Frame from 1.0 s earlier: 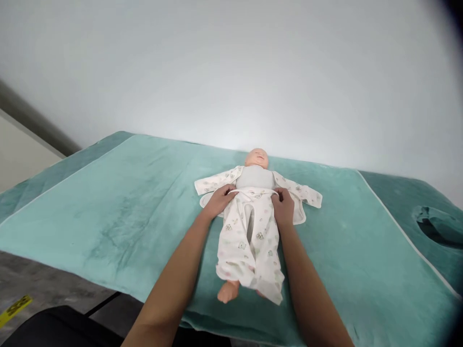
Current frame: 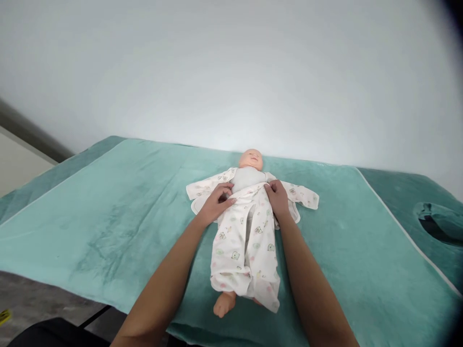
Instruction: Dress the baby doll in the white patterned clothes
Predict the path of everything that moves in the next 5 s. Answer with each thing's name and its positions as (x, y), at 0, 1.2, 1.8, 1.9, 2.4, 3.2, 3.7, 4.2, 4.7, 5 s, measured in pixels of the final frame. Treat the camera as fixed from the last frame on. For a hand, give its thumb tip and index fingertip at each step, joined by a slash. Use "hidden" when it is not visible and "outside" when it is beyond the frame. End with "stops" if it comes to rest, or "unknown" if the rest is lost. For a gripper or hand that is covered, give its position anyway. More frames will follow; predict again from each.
left hand: (234, 200)/(230, 200) (223, 191)/(221, 178) (229, 194)/(229, 195) (233, 200)/(228, 201) (233, 200)/(229, 200) (232, 180)/(228, 186) (229, 205)/(230, 201) (229, 201)/(230, 199) (235, 195)/(227, 193) (235, 196)/(227, 193)
right hand: (266, 185)/(268, 190) (264, 188)/(262, 186) (265, 187)/(265, 188) (264, 187)/(266, 189) (264, 187)/(264, 190) (272, 184)/(272, 187) (268, 195)/(272, 205) (267, 200)/(272, 200) (265, 195)/(271, 191) (266, 196)/(271, 193)

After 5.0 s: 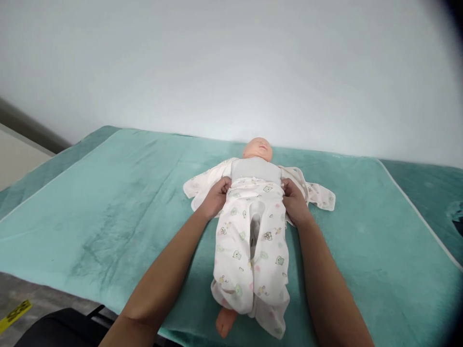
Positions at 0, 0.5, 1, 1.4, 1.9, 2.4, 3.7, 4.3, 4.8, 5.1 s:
white patterned baby pants: (252, 246) (250, 245) (251, 246) (252, 238) (258, 234) (256, 234) (253, 235) (245, 233) (253, 230) (250, 230)
left hand: (239, 195)/(230, 192) (234, 188)/(235, 182) (239, 183)/(243, 180) (237, 173)/(241, 174) (236, 168)/(240, 171) (229, 197)/(233, 194) (233, 195)/(236, 188) (231, 187)/(226, 187) (232, 184)/(227, 184) (225, 181)/(227, 177)
right hand: (276, 195)/(281, 191) (278, 191)/(277, 189) (271, 192)/(274, 193) (272, 177)/(272, 179) (271, 172)/(272, 174) (276, 188)/(275, 185) (269, 192)/(277, 190) (266, 193)/(264, 192) (271, 186)/(269, 187) (273, 185)/(274, 182)

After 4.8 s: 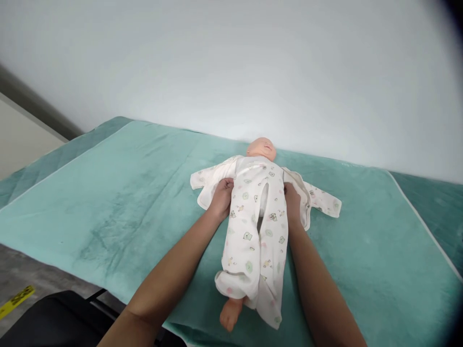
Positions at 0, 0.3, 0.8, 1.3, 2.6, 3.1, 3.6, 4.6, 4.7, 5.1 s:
white patterned baby pants: (258, 231) (255, 231) (254, 231) (253, 232) (262, 221) (259, 224) (267, 229) (272, 266) (277, 275) (271, 270)
baby doll: (259, 189) (258, 189) (257, 189) (257, 189) (263, 191) (260, 194) (264, 200) stops
left hand: (241, 183)/(236, 183) (235, 180)/(236, 176) (243, 172)/(245, 170) (240, 166)/(241, 166) (238, 224)/(243, 210) (239, 219)/(240, 216) (227, 231)/(230, 230) (240, 310)/(244, 307) (243, 327)/(246, 328) outside
right hand: (278, 189)/(277, 190) (281, 188)/(282, 186) (284, 184)/(281, 178) (281, 181)/(281, 183) unknown

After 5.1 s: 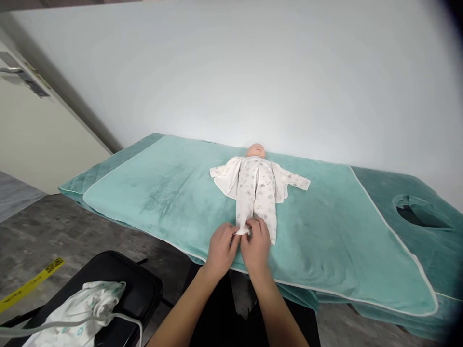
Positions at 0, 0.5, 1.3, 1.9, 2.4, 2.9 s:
left hand: (238, 234)/(239, 235) (223, 236)/(226, 235) (237, 197)/(240, 192) (235, 201)/(237, 202) (221, 183)/(215, 177) (221, 182)/(215, 177)
right hand: (250, 231)/(246, 225) (268, 248)/(268, 235) (284, 219)/(278, 210) (284, 206)/(277, 206) (287, 191)/(289, 192) unknown

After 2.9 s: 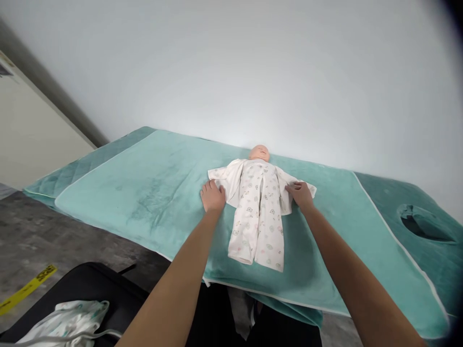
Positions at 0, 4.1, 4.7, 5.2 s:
white patterned baby shirt: (232, 180) (255, 179) (253, 183) (250, 175)

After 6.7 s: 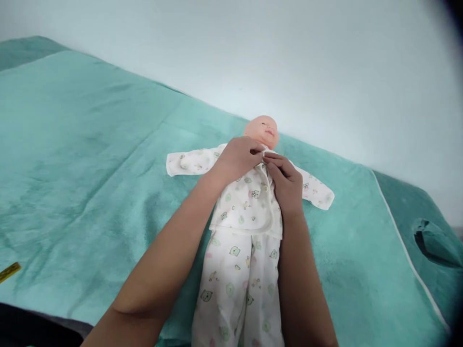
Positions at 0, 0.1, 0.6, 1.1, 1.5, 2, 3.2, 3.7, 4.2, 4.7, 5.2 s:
left hand: (260, 155)/(260, 164) (259, 155)/(259, 164) (261, 156)/(270, 149) (262, 159)/(269, 149) (263, 160)/(269, 148) (262, 161)/(262, 164) (269, 168)/(269, 174) (271, 168)/(270, 173) (270, 172)/(269, 175) (264, 179)/(269, 169) (263, 189)/(262, 192)
right hand: (271, 165)/(263, 161) (272, 165)/(264, 162) (269, 165)/(268, 163) (268, 165)/(270, 159) (269, 164)/(272, 158) (267, 171)/(271, 174) (275, 175)/(278, 169) (275, 175)/(276, 170) (271, 177)/(274, 171) (270, 179)/(273, 169) (261, 193)/(272, 200)

